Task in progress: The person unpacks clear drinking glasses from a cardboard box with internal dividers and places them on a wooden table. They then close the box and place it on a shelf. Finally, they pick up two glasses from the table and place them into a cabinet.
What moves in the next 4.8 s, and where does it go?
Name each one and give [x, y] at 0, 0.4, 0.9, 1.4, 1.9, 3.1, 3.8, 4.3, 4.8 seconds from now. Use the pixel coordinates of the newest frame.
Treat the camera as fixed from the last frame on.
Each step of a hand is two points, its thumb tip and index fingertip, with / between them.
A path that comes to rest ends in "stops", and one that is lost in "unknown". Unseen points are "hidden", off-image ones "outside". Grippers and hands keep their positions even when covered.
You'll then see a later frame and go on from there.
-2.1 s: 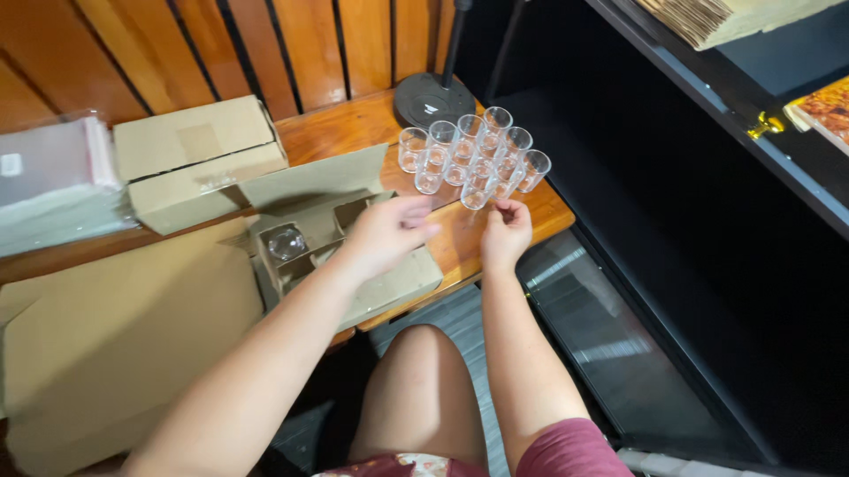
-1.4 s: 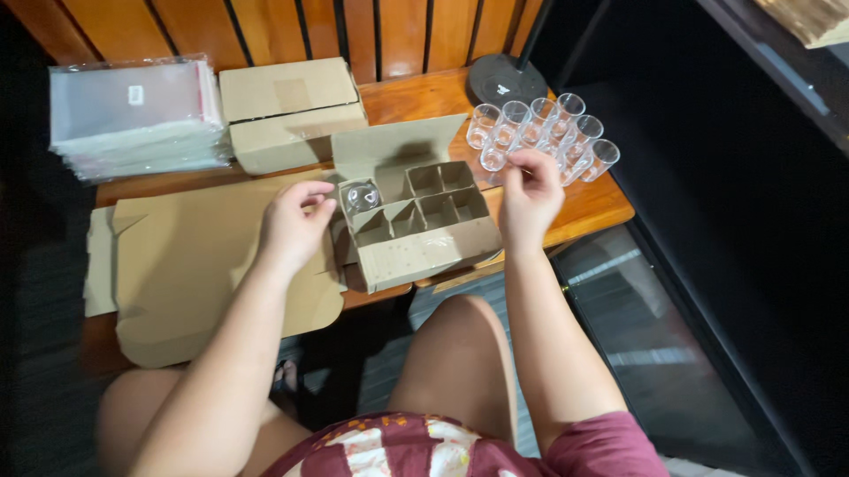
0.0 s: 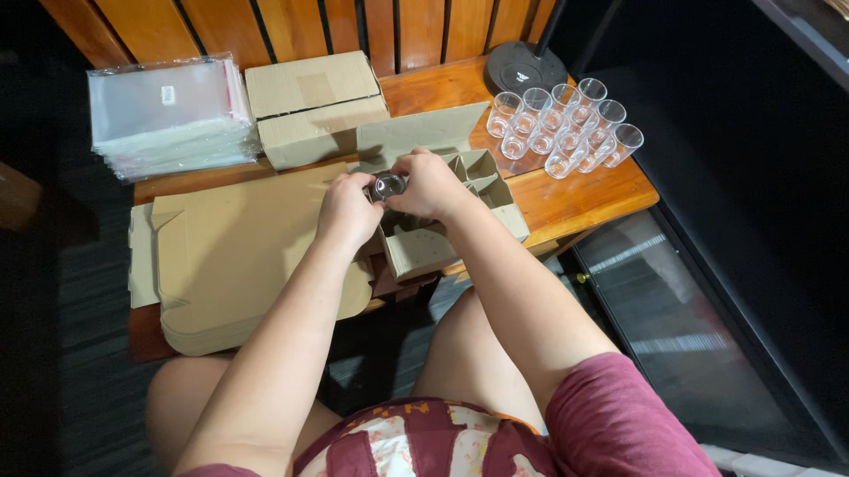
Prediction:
clear drinking glass: [386, 187] [385, 186] [389, 177] [423, 137] [536, 142] [543, 157] [542, 155] [537, 162] [537, 162]
left hand: [380, 207]/[373, 182] [381, 209]/[376, 186] [376, 200]/[371, 174] [422, 159]/[393, 152] [525, 155]/[514, 150] [544, 179]/[530, 155] [542, 173]/[525, 156] [532, 173]/[525, 150] [390, 140]/[381, 112]
right hand: [391, 202]/[394, 180] [391, 203]/[393, 180] [381, 195]/[393, 169] [424, 148]/[446, 119] [526, 163]/[560, 129] [533, 179]/[554, 167] [534, 179]/[552, 171] [547, 188]/[561, 174] [554, 237]/[565, 230]

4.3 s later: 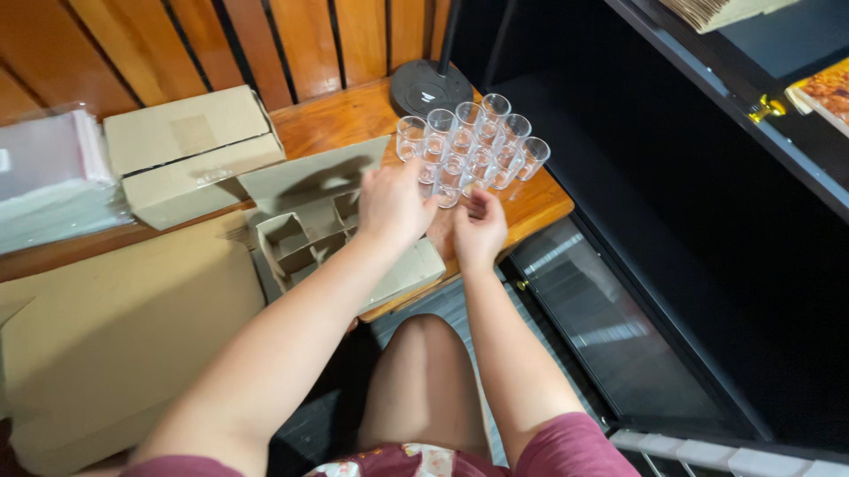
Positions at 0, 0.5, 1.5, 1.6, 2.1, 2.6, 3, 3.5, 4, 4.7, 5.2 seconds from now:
left hand: [436, 199]/[424, 177] [278, 180]/[262, 151] [273, 259]/[286, 232] [276, 272]/[291, 243] [294, 291]/[291, 255] [346, 324]/[290, 253] [345, 318]/[292, 256] [344, 326]/[311, 264] [364, 317]/[333, 265] [361, 279]/[349, 258] [320, 257]/[290, 208]
right hand: [462, 207]/[474, 191] [471, 260]/[480, 252] [426, 239]/[434, 211] [420, 239]/[429, 207] [408, 248]/[406, 225] [390, 281]/[404, 229] [393, 298]/[408, 232] [394, 298]/[408, 232] [393, 298]/[405, 229] [399, 302]/[405, 233] [402, 299]/[407, 232]

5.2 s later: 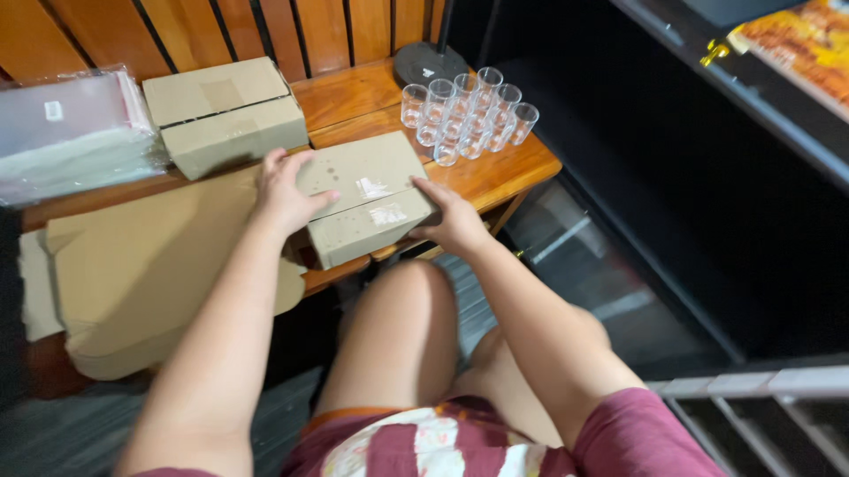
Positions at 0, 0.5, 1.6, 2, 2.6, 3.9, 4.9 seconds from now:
cardboard box with dividers: [365, 196] [385, 196] [402, 202] [502, 128] [560, 43] [547, 65] [542, 67]
left hand: [337, 198]/[310, 157] [351, 207]/[336, 181] [377, 279]/[351, 222] [449, 152]/[457, 130] [519, 37]/[508, 22] [512, 58]/[505, 45] [504, 51]/[491, 48]
right hand: [410, 237]/[413, 178] [440, 221]/[446, 182] [437, 284]/[460, 236] [509, 216]/[541, 193] [554, 116]/[571, 98] [555, 105]/[541, 106] [563, 112]/[546, 113]

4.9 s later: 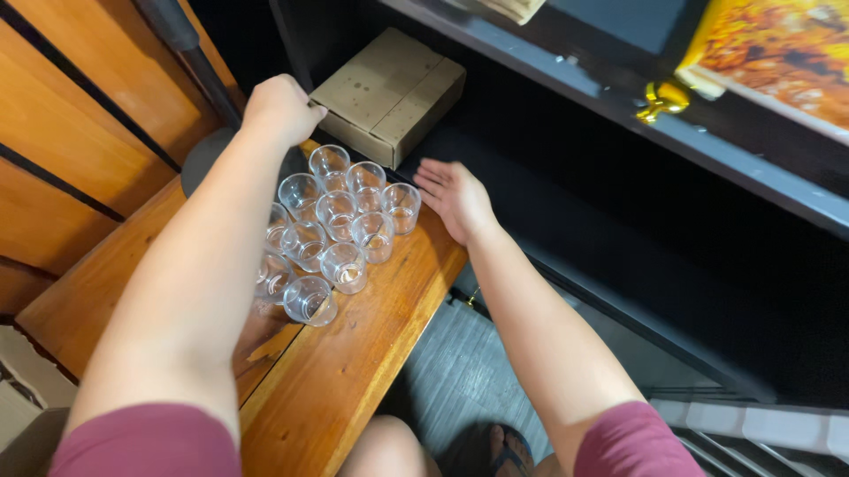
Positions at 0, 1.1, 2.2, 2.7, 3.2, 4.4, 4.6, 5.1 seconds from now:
left hand: [326, 109]/[307, 108] [446, 451]/[422, 421] outside outside/[441, 454] [506, 461]/[512, 454] [472, 439]/[478, 430] stops
right hand: [444, 166]/[423, 161] [573, 434]/[572, 407] outside/[560, 452] outside/[549, 437] [517, 462]/[522, 448] [473, 434]/[469, 419] stops

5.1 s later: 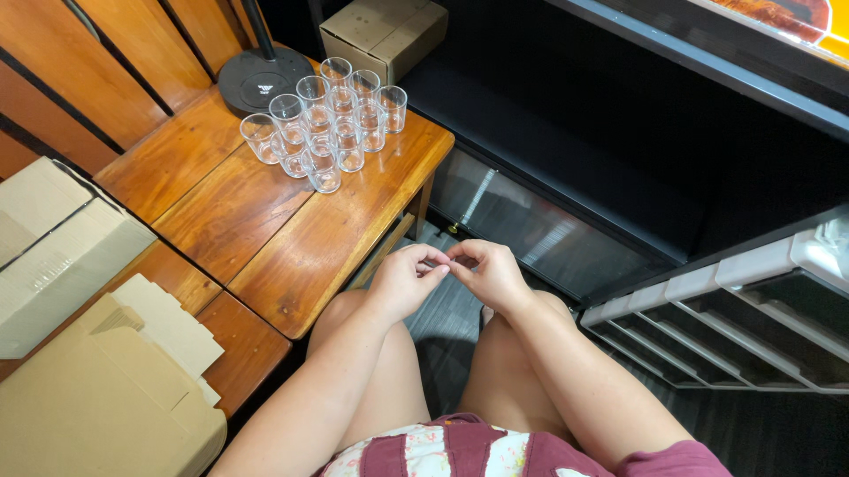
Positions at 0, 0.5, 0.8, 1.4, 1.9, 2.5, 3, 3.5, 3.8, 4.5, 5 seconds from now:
clear drinking glass: [324, 167] [324, 167] [324, 167] [324, 167] [324, 167] [321, 172] [321, 178] [323, 181] [364, 176] [642, 204] [682, 237]
left hand: [444, 271]/[446, 263] [444, 275]/[448, 264] [444, 276]/[449, 265] [327, 189]/[326, 183] [315, 192]/[296, 180] [325, 201]/[302, 175] [327, 204]/[299, 177] [327, 202]/[303, 179] [369, 197]/[343, 172] [634, 227]/[637, 191] [675, 251]/[673, 223]
right hand: [444, 267]/[442, 258] [448, 267]/[447, 259] [449, 267]/[447, 260] [394, 231]/[396, 225] [335, 196]/[346, 169] [328, 201]/[340, 170] [326, 201]/[338, 174] [326, 205]/[338, 175] [365, 201]/[381, 175] [620, 224]/[660, 213] [663, 250]/[698, 246]

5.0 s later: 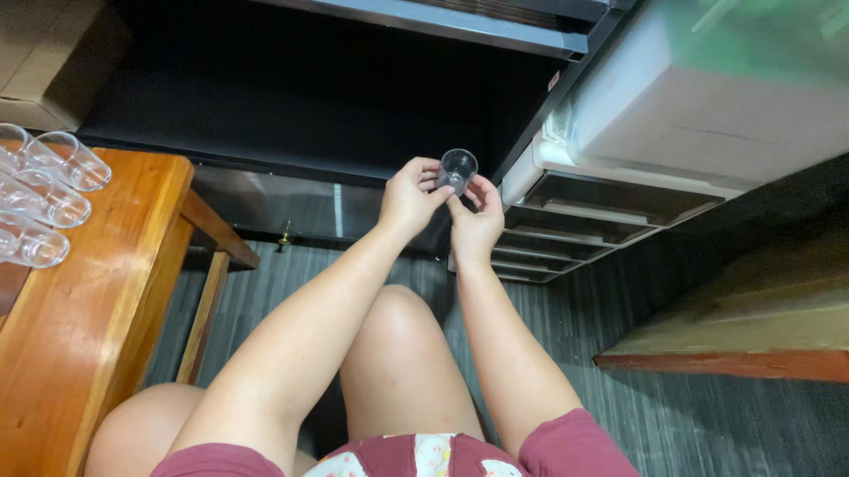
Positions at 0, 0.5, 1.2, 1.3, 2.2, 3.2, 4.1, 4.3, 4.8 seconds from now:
clear drinking glass: [455, 172] [465, 165] [472, 149] stops
left hand: [452, 190]/[441, 163] [465, 181]/[450, 158] [468, 169]/[458, 149] [468, 169]/[459, 149] [365, 189]/[358, 173] [225, 285]/[217, 277] [218, 284]/[214, 281] [213, 283]/[212, 280] [206, 285]/[211, 274]
right hand: [446, 191]/[473, 175] [449, 190]/[480, 171] [452, 173]/[483, 160] [454, 170]/[482, 157] [345, 212]/[368, 170] [215, 293]/[209, 279] [210, 288]/[210, 288] [204, 289]/[208, 289] [204, 281]/[205, 286]

